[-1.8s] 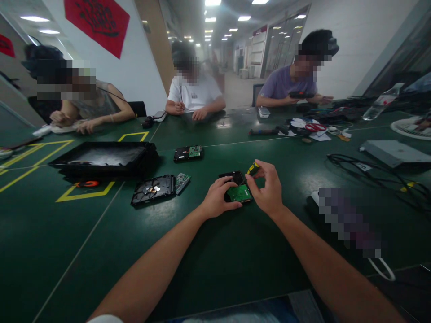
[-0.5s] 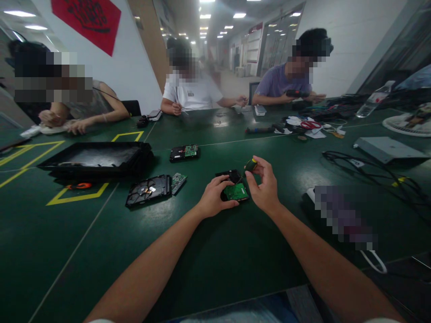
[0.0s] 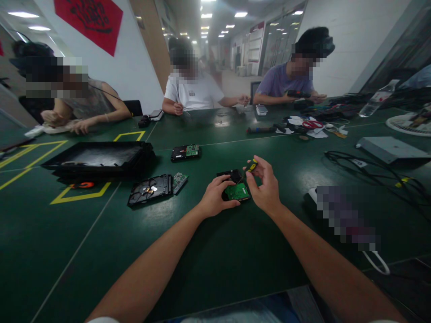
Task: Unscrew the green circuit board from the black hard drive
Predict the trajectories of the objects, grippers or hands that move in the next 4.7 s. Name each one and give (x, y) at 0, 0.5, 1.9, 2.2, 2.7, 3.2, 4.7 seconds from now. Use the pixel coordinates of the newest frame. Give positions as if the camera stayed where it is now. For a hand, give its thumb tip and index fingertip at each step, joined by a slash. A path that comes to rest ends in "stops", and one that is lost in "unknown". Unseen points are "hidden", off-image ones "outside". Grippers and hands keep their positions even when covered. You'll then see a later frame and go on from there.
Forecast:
right hand: (248, 174)/(254, 156) (248, 174)/(254, 157) (245, 177)/(247, 159) (244, 177)/(245, 161) (244, 177)/(246, 160) stops

